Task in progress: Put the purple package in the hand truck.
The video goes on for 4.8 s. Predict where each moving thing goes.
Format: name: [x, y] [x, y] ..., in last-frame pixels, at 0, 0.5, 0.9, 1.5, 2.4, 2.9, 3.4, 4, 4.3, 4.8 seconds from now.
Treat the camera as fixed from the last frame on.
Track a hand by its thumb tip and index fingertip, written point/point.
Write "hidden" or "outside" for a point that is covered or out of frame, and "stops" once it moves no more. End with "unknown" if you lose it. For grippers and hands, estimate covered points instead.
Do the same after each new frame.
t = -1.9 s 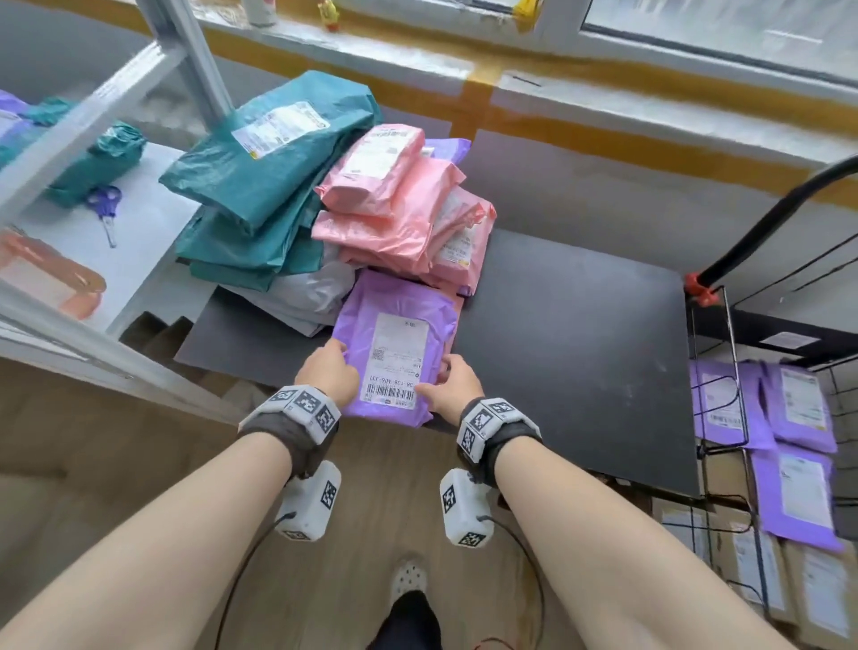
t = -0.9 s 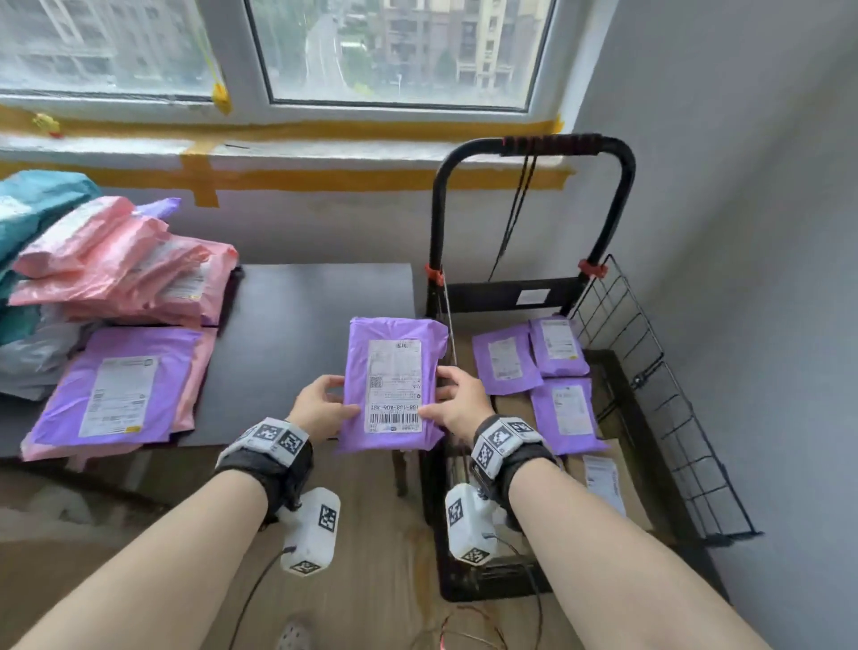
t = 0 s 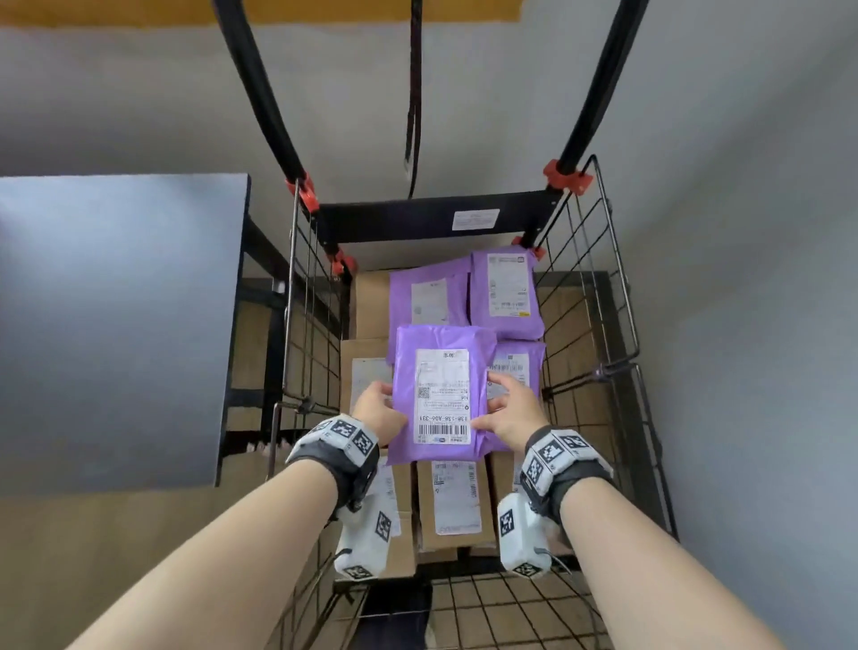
flat purple package with white label: outside outside outside outside outside outside outside [309, 554] [426, 495] [425, 333]
left hand: [400, 417]/[394, 394] [397, 410]/[393, 392] [397, 421]/[404, 401] [110, 566]/[144, 517] outside outside outside [202, 614]/[214, 540] [348, 527]/[355, 469] [372, 348]/[374, 314]
right hand: [474, 429]/[484, 378] [461, 414]/[464, 382] [470, 404]/[466, 382] [283, 558]/[273, 504] outside outside outside [410, 591]/[413, 506] [509, 532]/[510, 466] [477, 358]/[472, 322]

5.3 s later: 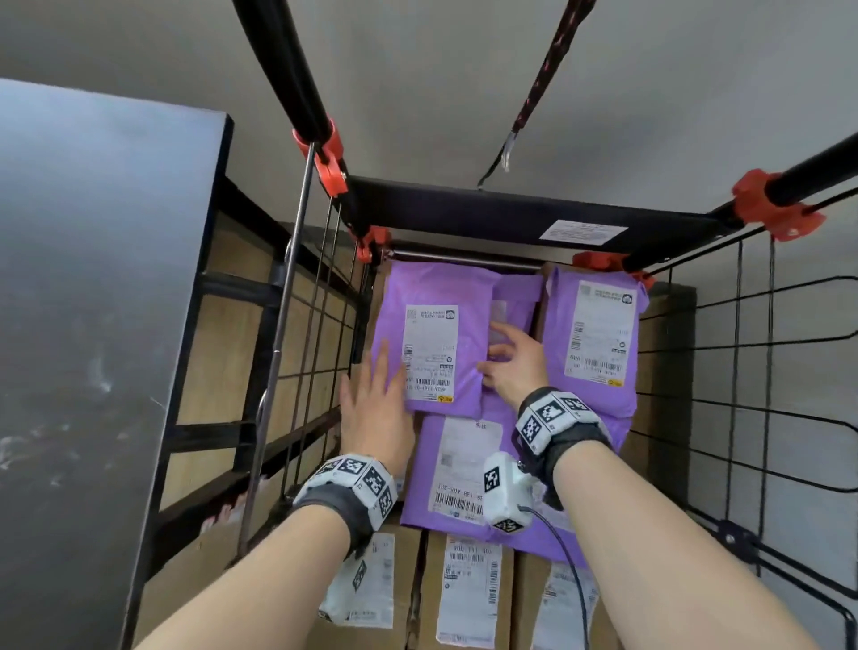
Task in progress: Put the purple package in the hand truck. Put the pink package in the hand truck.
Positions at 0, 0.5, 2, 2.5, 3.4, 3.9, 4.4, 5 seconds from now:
flat purple package with white label: [432, 340] [413, 348] stops
flat plain pink package: outside outside outside outside outside [329, 614] [458, 530] [410, 462]
left hand: [405, 403]/[405, 355] [410, 453]/[421, 411] unknown
right hand: [480, 371]/[482, 328] [482, 371]/[492, 338] outside outside outside outside [517, 610]/[529, 542] [458, 515]/[454, 475]

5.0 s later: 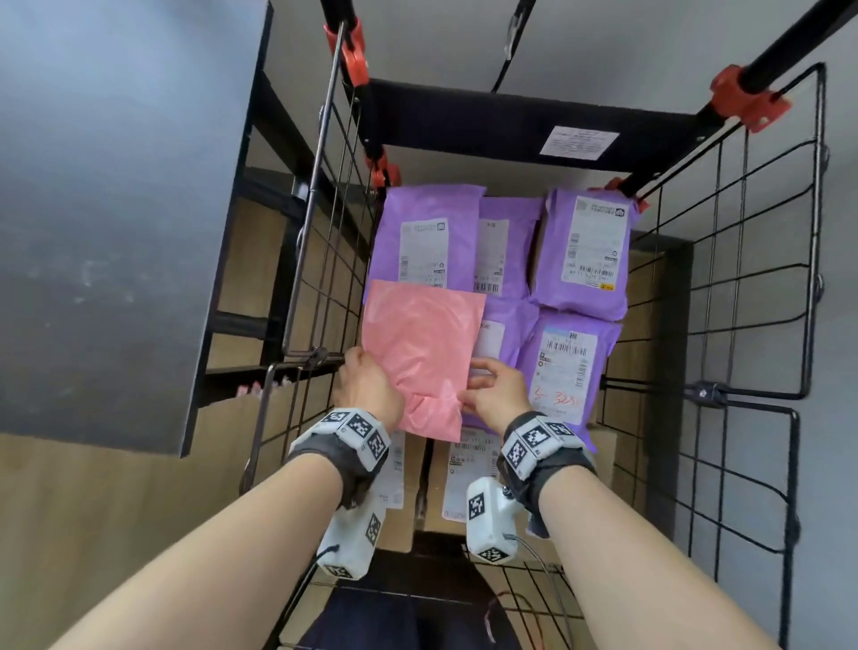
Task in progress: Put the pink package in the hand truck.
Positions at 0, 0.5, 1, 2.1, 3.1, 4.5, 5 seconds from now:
pink package with white label: outside outside outside outside outside [535, 483] [533, 498]
left hand: [381, 390]/[371, 363] [386, 426]/[381, 383] outside/[5, 530] outside outside [497, 520]/[496, 508] [501, 530]/[498, 520]
right hand: [462, 404]/[459, 371] [483, 423]/[481, 391] [207, 499]/[214, 430] outside outside [558, 535]/[586, 482] [582, 537]/[554, 445]

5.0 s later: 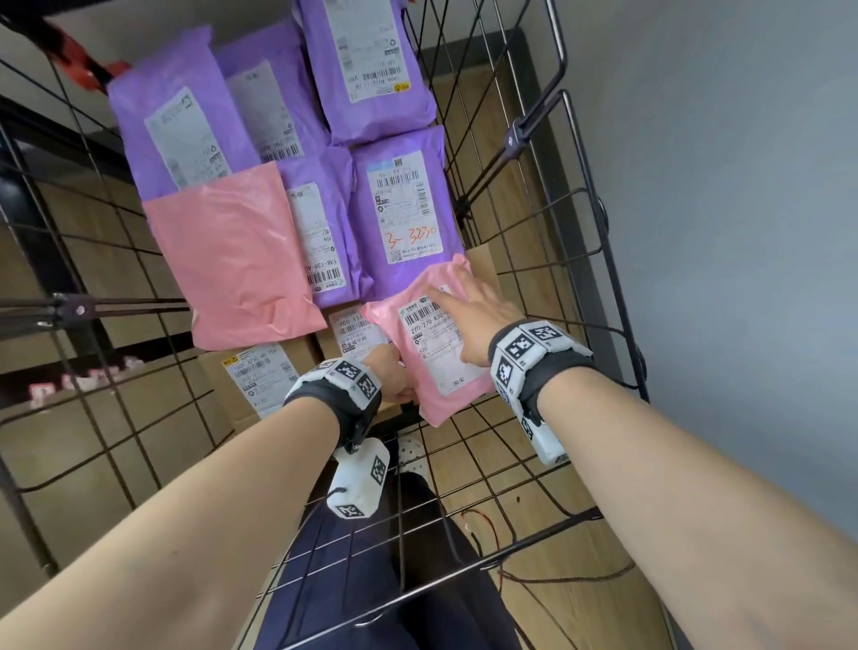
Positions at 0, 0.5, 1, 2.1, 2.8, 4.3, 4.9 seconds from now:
thick pink package with white label: hidden hidden hidden hidden hidden [261, 401] [346, 393]
left hand: [415, 384]/[413, 377] [357, 349]/[359, 336] outside unknown
right hand: [484, 349]/[427, 282] [435, 305]/[409, 257] outside unknown

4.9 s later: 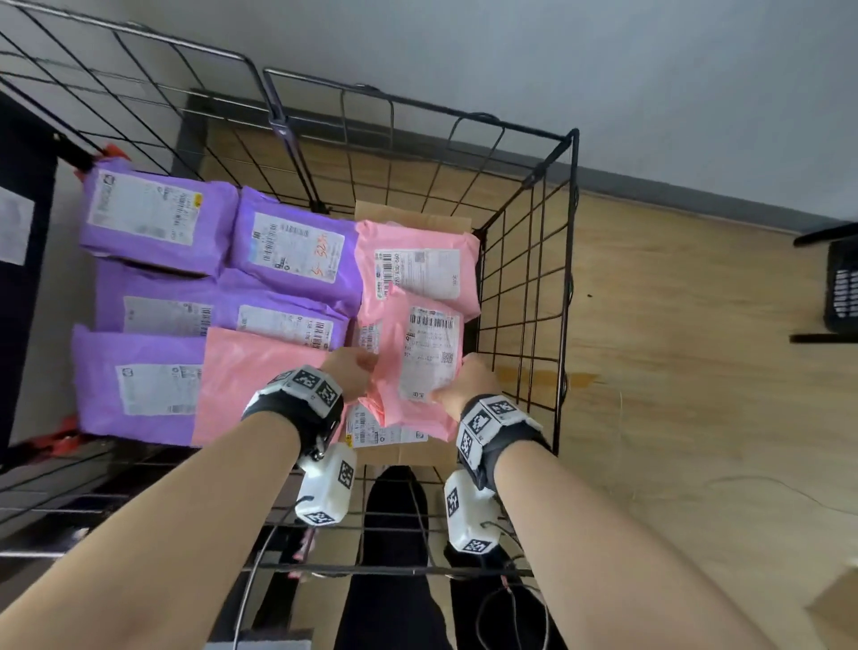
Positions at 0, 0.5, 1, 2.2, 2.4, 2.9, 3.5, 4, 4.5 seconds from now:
thick pink package with white label: [417, 362] [409, 378] [400, 424] stops
wide plain pink package: outside outside outside outside outside outside outside outside [250, 277]
left hand: [374, 388]/[384, 368] [375, 396]/[365, 388] [319, 379]/[312, 353] unknown
right hand: [435, 391]/[450, 372] [434, 403]/[448, 380] [393, 383]/[390, 339] unknown

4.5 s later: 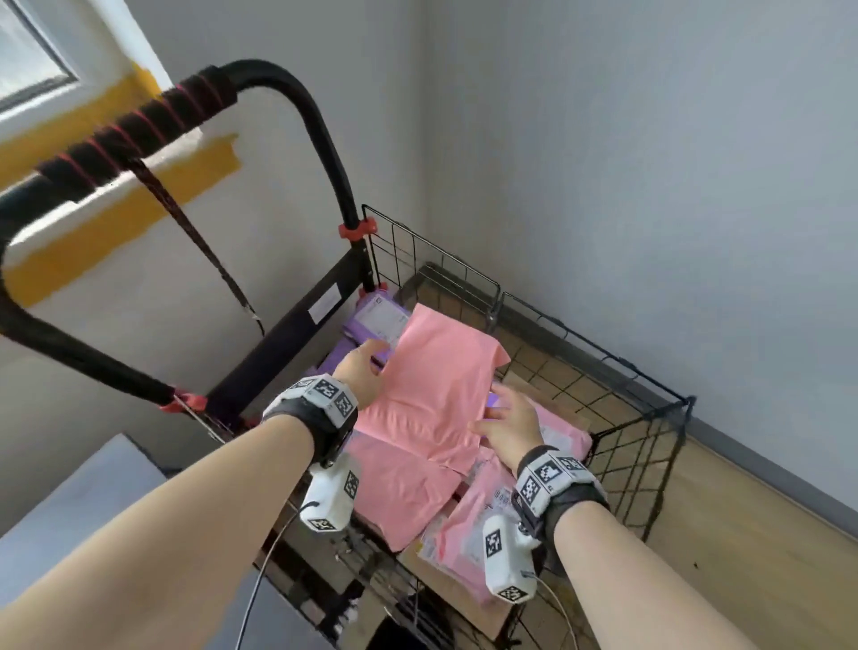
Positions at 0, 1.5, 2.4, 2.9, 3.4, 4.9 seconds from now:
small purple package with white label: hidden hidden outside outside outside [344, 361]
left hand: [382, 374]/[387, 356] [285, 513]/[293, 506] outside outside outside [326, 408]/[330, 401]
right hand: [472, 434]/[480, 393] [382, 513]/[370, 474] outside outside outside [394, 365]/[379, 338]

